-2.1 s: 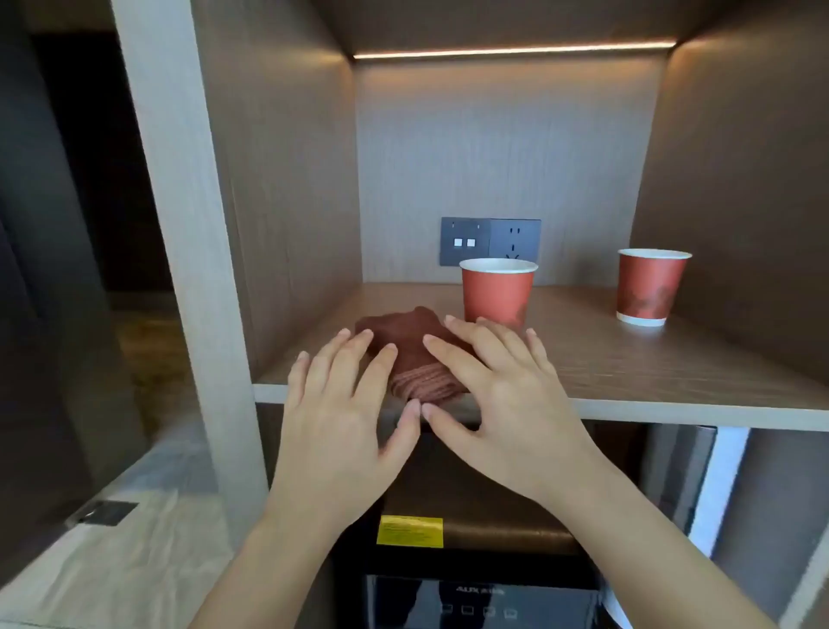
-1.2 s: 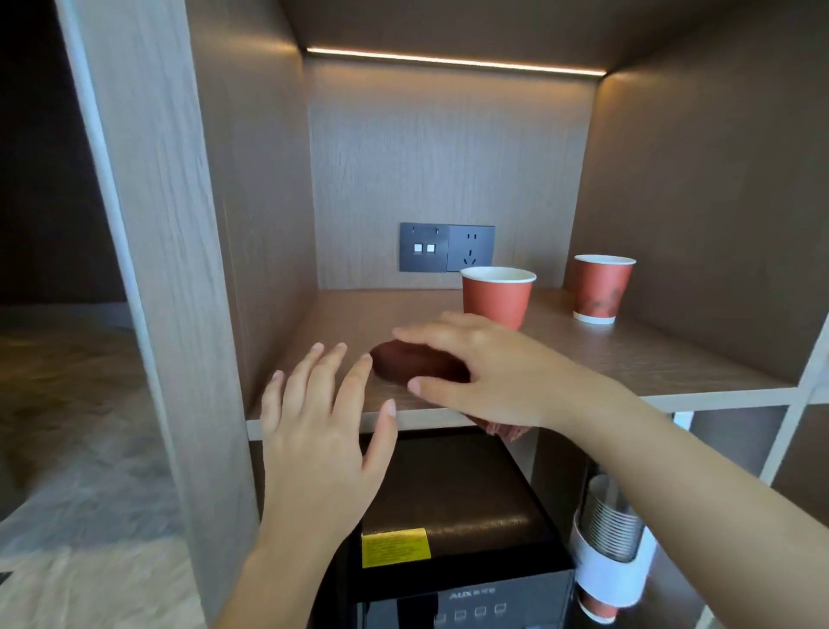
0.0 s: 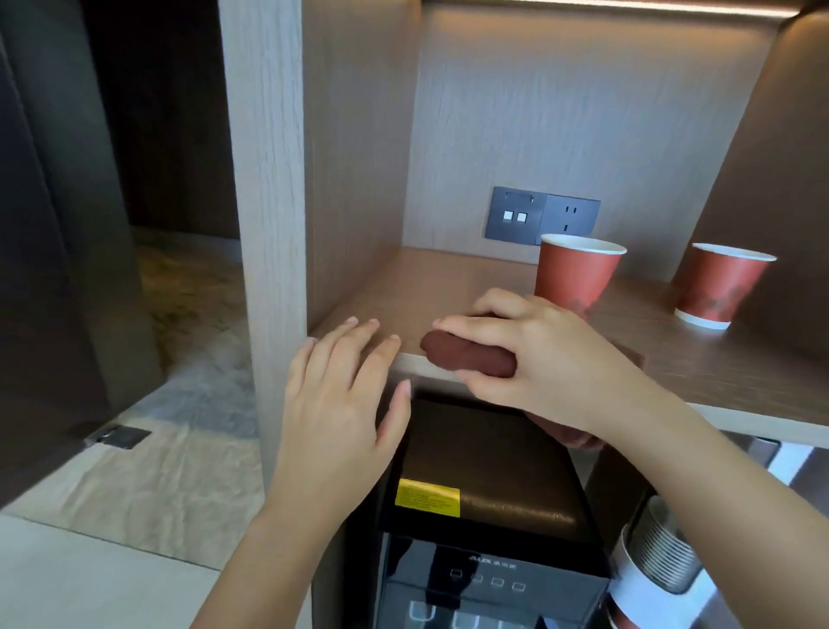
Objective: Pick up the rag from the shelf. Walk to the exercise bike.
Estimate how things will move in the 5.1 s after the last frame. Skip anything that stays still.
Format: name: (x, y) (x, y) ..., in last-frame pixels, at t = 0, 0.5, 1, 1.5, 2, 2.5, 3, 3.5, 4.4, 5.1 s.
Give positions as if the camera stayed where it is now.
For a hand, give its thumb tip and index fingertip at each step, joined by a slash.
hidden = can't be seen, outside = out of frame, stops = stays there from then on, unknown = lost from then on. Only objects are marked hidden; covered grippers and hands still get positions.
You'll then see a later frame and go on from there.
brown rag: (499, 364) (296, 420) hidden hidden hidden hidden hidden hidden hidden hidden
left hand: (401, 379)/(388, 345) (136, 494)/(125, 443) unknown
right hand: (457, 371)/(426, 323) (229, 436)/(182, 352) unknown

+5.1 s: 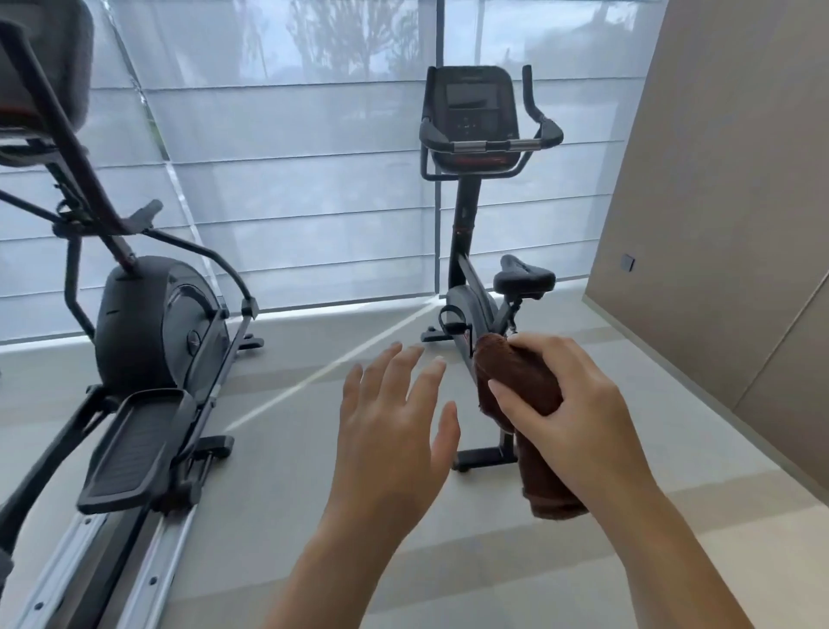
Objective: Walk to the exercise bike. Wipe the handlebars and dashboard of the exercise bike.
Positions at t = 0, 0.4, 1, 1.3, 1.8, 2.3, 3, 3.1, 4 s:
brown rag: (528, 405) (525, 282) (465, 197) (457, 193) (439, 158) (429, 130) (438, 96) (429, 112) (432, 128)
left hand: (445, 406)/(434, 367) (477, 275)/(471, 262) (437, 197)/(435, 188) (425, 189)/(424, 181) (420, 160)/(418, 154) (409, 131)/(409, 125) (412, 114)/(416, 110) (414, 119)/(417, 114) (419, 130)/(426, 125)
right hand: (492, 389)/(500, 345) (502, 272)/(508, 251) (454, 194)/(459, 181) (446, 190)/(449, 178) (429, 152)/(435, 145) (424, 123)/(427, 115) (434, 91)/(437, 81) (425, 111)/(426, 102) (428, 129)/(429, 120)

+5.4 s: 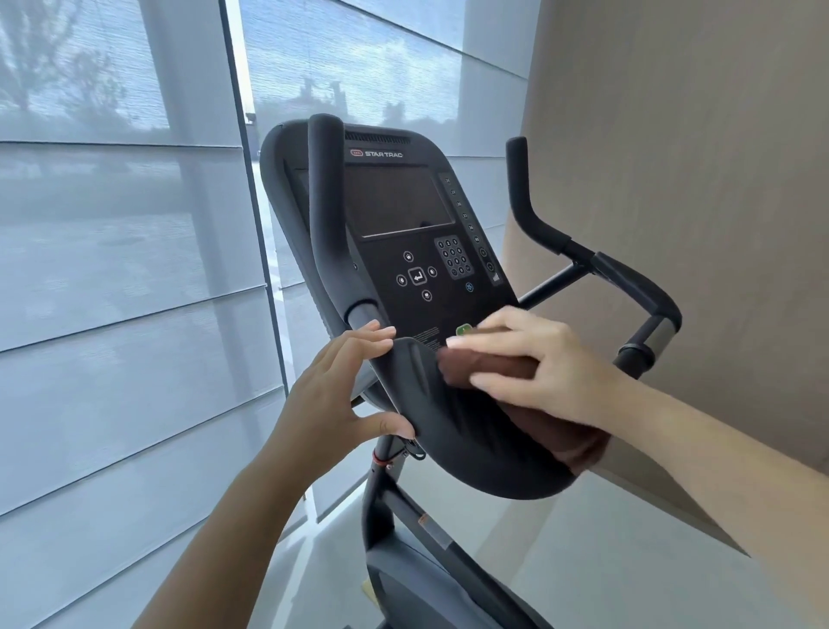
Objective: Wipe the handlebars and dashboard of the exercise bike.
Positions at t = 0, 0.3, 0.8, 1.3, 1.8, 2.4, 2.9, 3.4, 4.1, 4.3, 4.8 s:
brown rag: (518, 396) (510, 395) (472, 381) (548, 433) (429, 376) (408, 399) (382, 390) (525, 491) (591, 496) (565, 422) (621, 483)
left hand: (423, 425)/(396, 346) (428, 423)/(393, 346) (423, 427)/(391, 349) (432, 424)/(393, 347) (381, 406)/(384, 318) (362, 412)/(385, 326) (350, 412)/(387, 330) (350, 413)/(382, 329) (428, 445)/(416, 347) (454, 457)/(421, 354) (473, 468)/(426, 350)
right hand: (466, 375)/(443, 333) (459, 392)/(428, 351) (427, 381)/(399, 334) (504, 426)/(477, 381) (391, 356)/(375, 311) (379, 384)/(375, 339) (352, 362)/(366, 324) (507, 443)/(513, 404) (553, 450)/(545, 409) (530, 379)/(529, 338) (581, 455)/(564, 411)

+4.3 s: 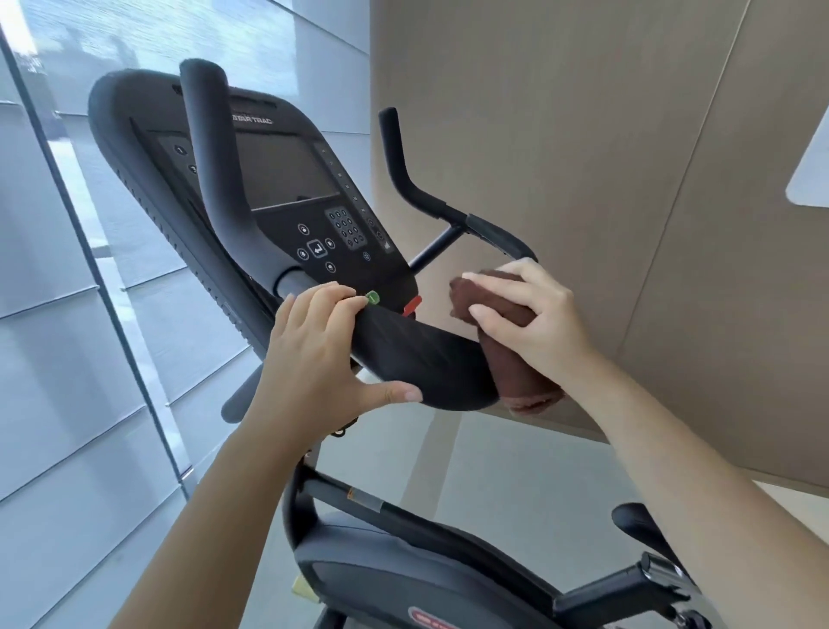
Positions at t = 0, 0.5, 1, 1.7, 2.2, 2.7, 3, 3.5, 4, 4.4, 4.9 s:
brown rag: (503, 337) (544, 375) (507, 360) (440, 310) (311, 227) (312, 254) (277, 156) (311, 251) (297, 243) (352, 261) (281, 239)
left hand: (429, 384)/(363, 311) (448, 388)/(369, 305) (454, 374)/(370, 304) (436, 363)/(362, 287) (289, 275)/(234, 212) (285, 282)/(223, 189) (290, 282)/(225, 190) (293, 275)/(226, 195) (290, 271)/(226, 200) (286, 280)/(221, 204) (272, 288)/(212, 190)
right hand: (470, 309)/(462, 276) (513, 363)/(495, 332) (478, 362)/(452, 327) (393, 294)/(373, 261) (277, 191)/(275, 137) (273, 250)/(257, 224) (247, 125)/(243, 89) (266, 248)/(248, 226) (245, 229)/(226, 204) (303, 272)/(274, 256) (245, 245)/(217, 221)

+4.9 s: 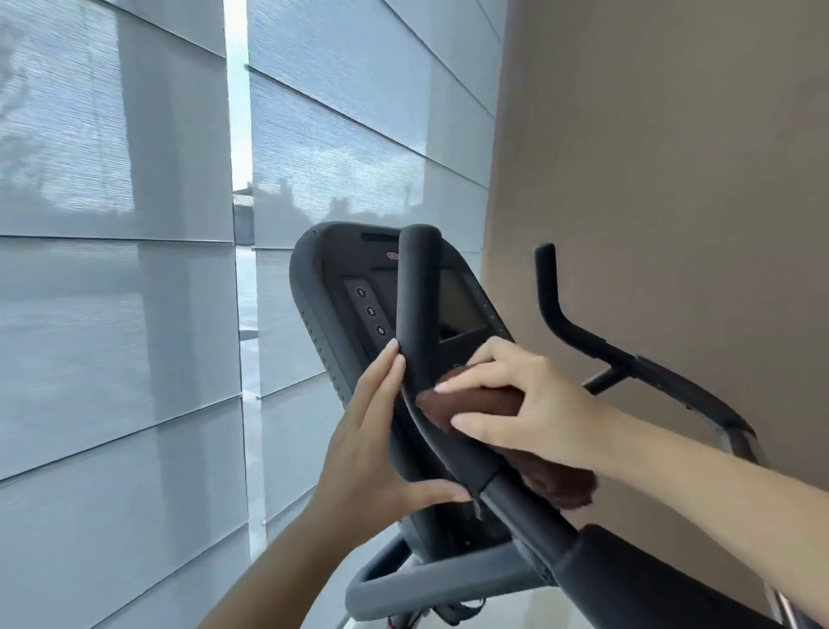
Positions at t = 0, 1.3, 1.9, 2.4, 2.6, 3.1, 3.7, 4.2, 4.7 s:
brown rag: (499, 428) (418, 297) (405, 296) (382, 321) (386, 296) (364, 353) (391, 359) (421, 430) (528, 532)
left hand: (475, 489)/(409, 351) (386, 383)/(393, 368) (378, 373)/(383, 366) (373, 379)/(381, 370) (370, 385)/(385, 370) (358, 384)/(381, 369) (361, 386)/(383, 370) (373, 412)/(387, 391) (447, 492)/(470, 449)
right hand: (448, 428)/(425, 399) (390, 267)/(399, 238) (384, 265)/(396, 242) (376, 292)/(387, 263) (376, 271)/(391, 248) (365, 327)/(381, 307) (389, 342)/(398, 321) (416, 439)/(407, 410) (509, 534)/(509, 507)

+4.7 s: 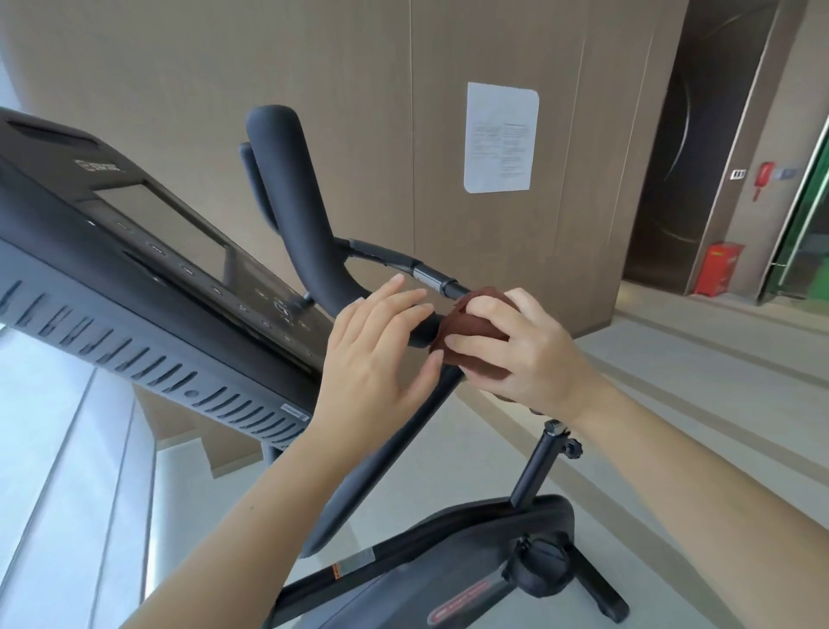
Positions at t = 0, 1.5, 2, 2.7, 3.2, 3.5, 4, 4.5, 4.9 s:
brown rag: (473, 335) (575, 326) (552, 308) (520, 316) (519, 309) (507, 305) (513, 299) (530, 310) (522, 318)
left hand: (435, 342)/(424, 309) (516, 327)/(504, 333) (563, 310)/(563, 303) (561, 328)/(534, 324) (558, 327)/(533, 328) (556, 326)/(534, 328) (545, 316)/(535, 324) (539, 319)/(536, 319) (540, 321)/(535, 321)
right hand: (460, 346)/(452, 332) (544, 320)/(530, 309) (535, 307)/(531, 291) (507, 306)/(495, 303) (505, 302)/(490, 306) (499, 300)/(481, 310) (523, 304)/(492, 301) (543, 310)/(518, 316) (529, 309)/(509, 315)

